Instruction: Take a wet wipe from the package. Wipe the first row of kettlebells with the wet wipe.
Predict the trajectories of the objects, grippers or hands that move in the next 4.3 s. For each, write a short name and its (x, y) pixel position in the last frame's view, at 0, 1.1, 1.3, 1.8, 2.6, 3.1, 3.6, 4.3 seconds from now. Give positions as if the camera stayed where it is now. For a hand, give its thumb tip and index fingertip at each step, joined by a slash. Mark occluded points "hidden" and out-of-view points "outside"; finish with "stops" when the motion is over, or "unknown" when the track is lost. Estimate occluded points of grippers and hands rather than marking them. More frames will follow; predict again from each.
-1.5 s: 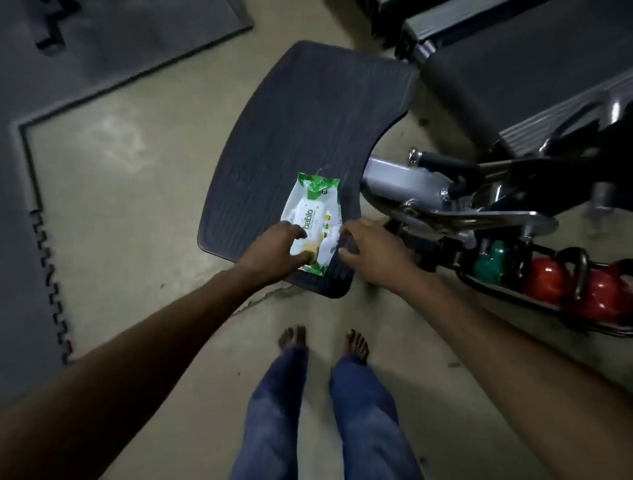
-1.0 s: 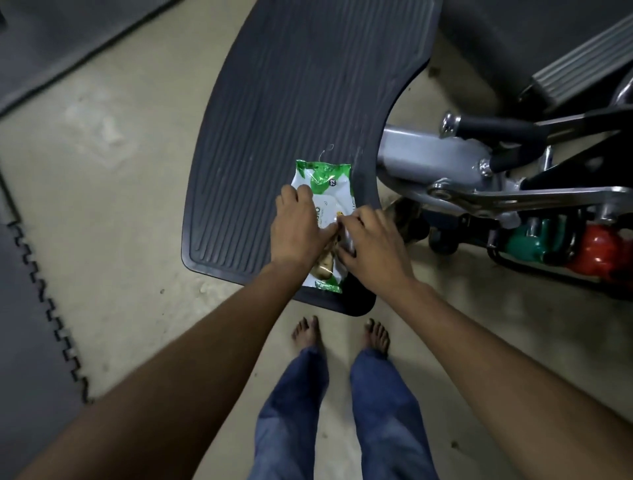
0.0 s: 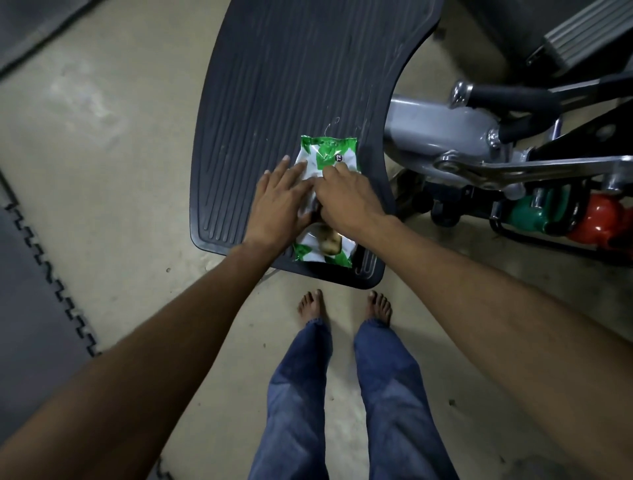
white wet wipe: hidden (332, 178) (350, 170) (541, 155) hidden hidden hidden hidden
left hand: (319, 211)/(312, 177) (322, 208)/(311, 170) (328, 209)/(313, 174) (330, 204)/(322, 159) unknown
right hand: (325, 198)/(318, 183) (333, 172)/(327, 181) (370, 155)/(368, 160) outside unknown

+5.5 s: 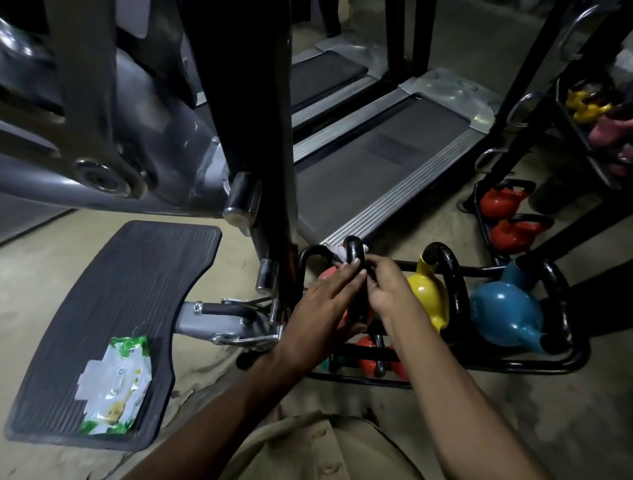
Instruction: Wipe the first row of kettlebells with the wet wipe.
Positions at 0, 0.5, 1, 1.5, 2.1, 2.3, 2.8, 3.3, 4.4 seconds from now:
white wet wipe: (348, 253) (363, 249) (357, 242) (350, 235) (335, 234) (332, 252) (361, 252) (359, 247) (347, 257)
left hand: (363, 325)/(361, 268) (364, 325)/(346, 259) (359, 326)/(352, 313) (358, 326)/(350, 308) (358, 327)/(351, 306) (358, 327)/(352, 311) (358, 327)/(350, 309) (359, 326)/(350, 307) (349, 331)/(350, 306)
right hand: (356, 260)/(345, 260) (360, 252)/(356, 251) (332, 254)/(346, 255) (354, 245)/(362, 246) (343, 234)/(350, 241) (336, 240)/(341, 231) (361, 260)/(344, 255) (360, 253)/(341, 251) (353, 260)/(360, 254)

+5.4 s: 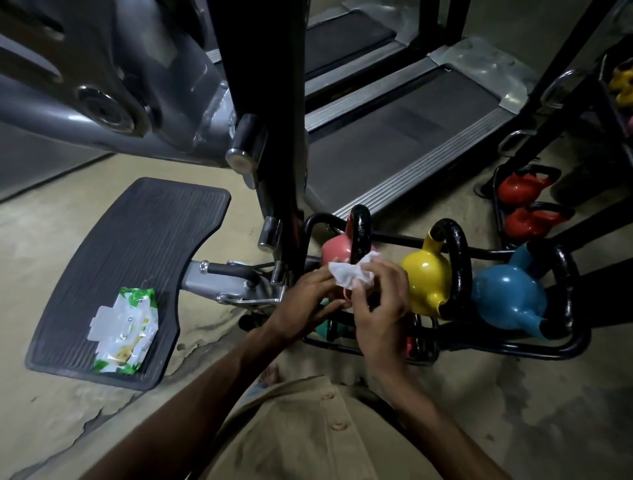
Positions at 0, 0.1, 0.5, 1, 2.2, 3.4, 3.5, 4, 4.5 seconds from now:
white wet wipe: (352, 271) (368, 264) (354, 237) (370, 258) (362, 286) (334, 291) (337, 291) (354, 295) (354, 268)
left hand: (347, 298)/(351, 285) (349, 298)/(354, 271) (348, 298)/(350, 278) (350, 298)/(351, 269) (337, 307)/(346, 270) (340, 306)/(349, 288) (340, 306)/(347, 291) (343, 302)/(345, 270) (344, 299)/(351, 274)
right hand: (362, 279)/(364, 267) (371, 269)/(371, 264) (350, 261)/(348, 246) (375, 268)/(368, 266) (370, 289)/(369, 271) (341, 282)/(350, 279) (340, 284)/(347, 280) (365, 300)/(363, 301) (365, 270)/(353, 268)

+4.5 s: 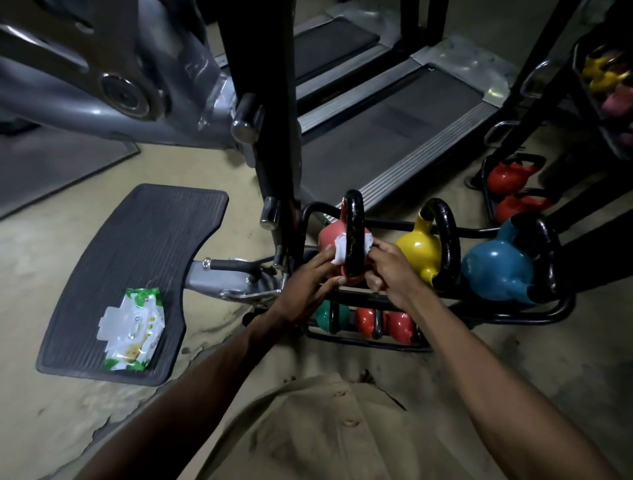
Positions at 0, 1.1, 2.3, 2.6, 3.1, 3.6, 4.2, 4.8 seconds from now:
white wet wipe: (350, 246) (349, 264) (338, 257) (360, 268) (363, 274) (467, 178) (416, 209) (415, 209)
left hand: (343, 276)/(348, 253) (343, 275)/(345, 253) (338, 278)/(345, 272) (342, 282)/(344, 256) (346, 275)/(352, 255) (416, 249)/(419, 228) (460, 260)/(459, 219) (461, 261)/(457, 219)
right hand: (360, 247)/(349, 246) (363, 272)/(360, 267) (344, 261)/(348, 263) (364, 276)/(364, 272) (356, 277)/(358, 275) (466, 179)/(463, 180) (419, 203)/(419, 205) (419, 197)/(428, 199)

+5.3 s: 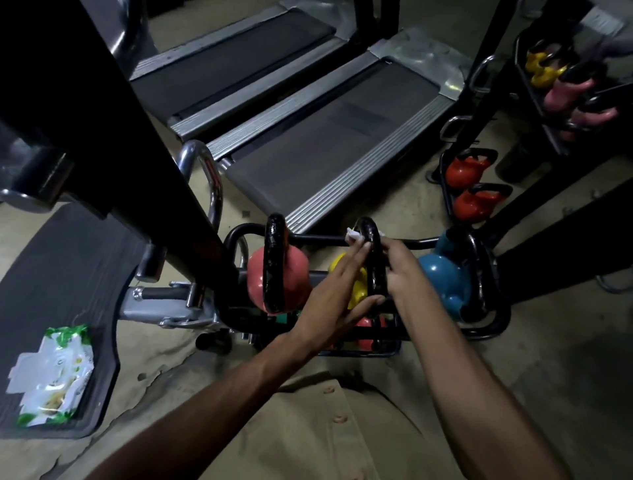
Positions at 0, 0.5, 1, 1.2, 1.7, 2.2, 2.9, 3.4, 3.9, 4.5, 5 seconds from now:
white wet wipe: (355, 236) (361, 212) (359, 232) (382, 230) (376, 225) (385, 253) (375, 230) (360, 243) (368, 237) (375, 277) (370, 233)
left hand: (381, 296)/(367, 242) (371, 300)/(369, 292) (370, 301)/(367, 296) (370, 303)/(370, 293) (369, 303)/(369, 294) (368, 302)/(368, 291) (368, 303)/(369, 292) (368, 303)/(369, 294) (368, 307)/(369, 293) (365, 316)/(359, 288) (365, 323)/(362, 286)
right hand: (364, 238)/(350, 236) (366, 214)/(363, 217) (356, 232)/(358, 230) (385, 235)/(377, 238) (381, 232)/(379, 231) (388, 261)/(386, 259) (375, 234)/(368, 234) (360, 250)/(365, 242) (378, 246)/(360, 244) (380, 288)/(382, 277) (373, 236)/(376, 235)

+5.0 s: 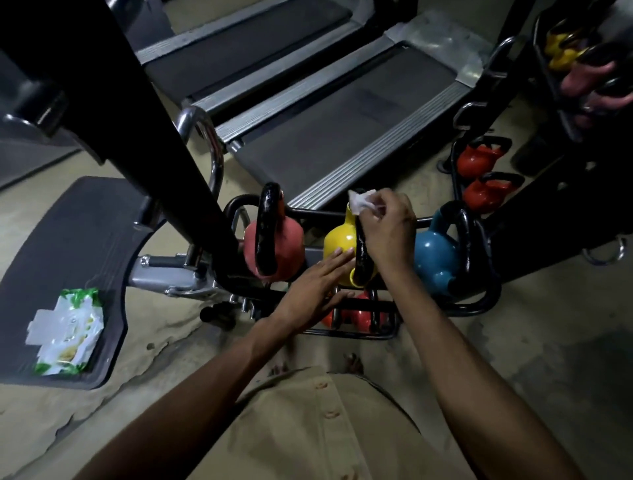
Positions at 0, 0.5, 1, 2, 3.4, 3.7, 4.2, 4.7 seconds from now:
white wet wipe: (362, 202) (374, 236) (349, 191) (371, 186) (377, 239) (356, 267) (378, 274) (344, 281)
right hand: (365, 204)/(367, 204) (376, 243)/(371, 243) (350, 190)/(355, 192) (367, 184)/(368, 198) (377, 243)/(378, 242) (365, 271)/(361, 269) (376, 271)/(373, 268) (349, 276)/(349, 269)

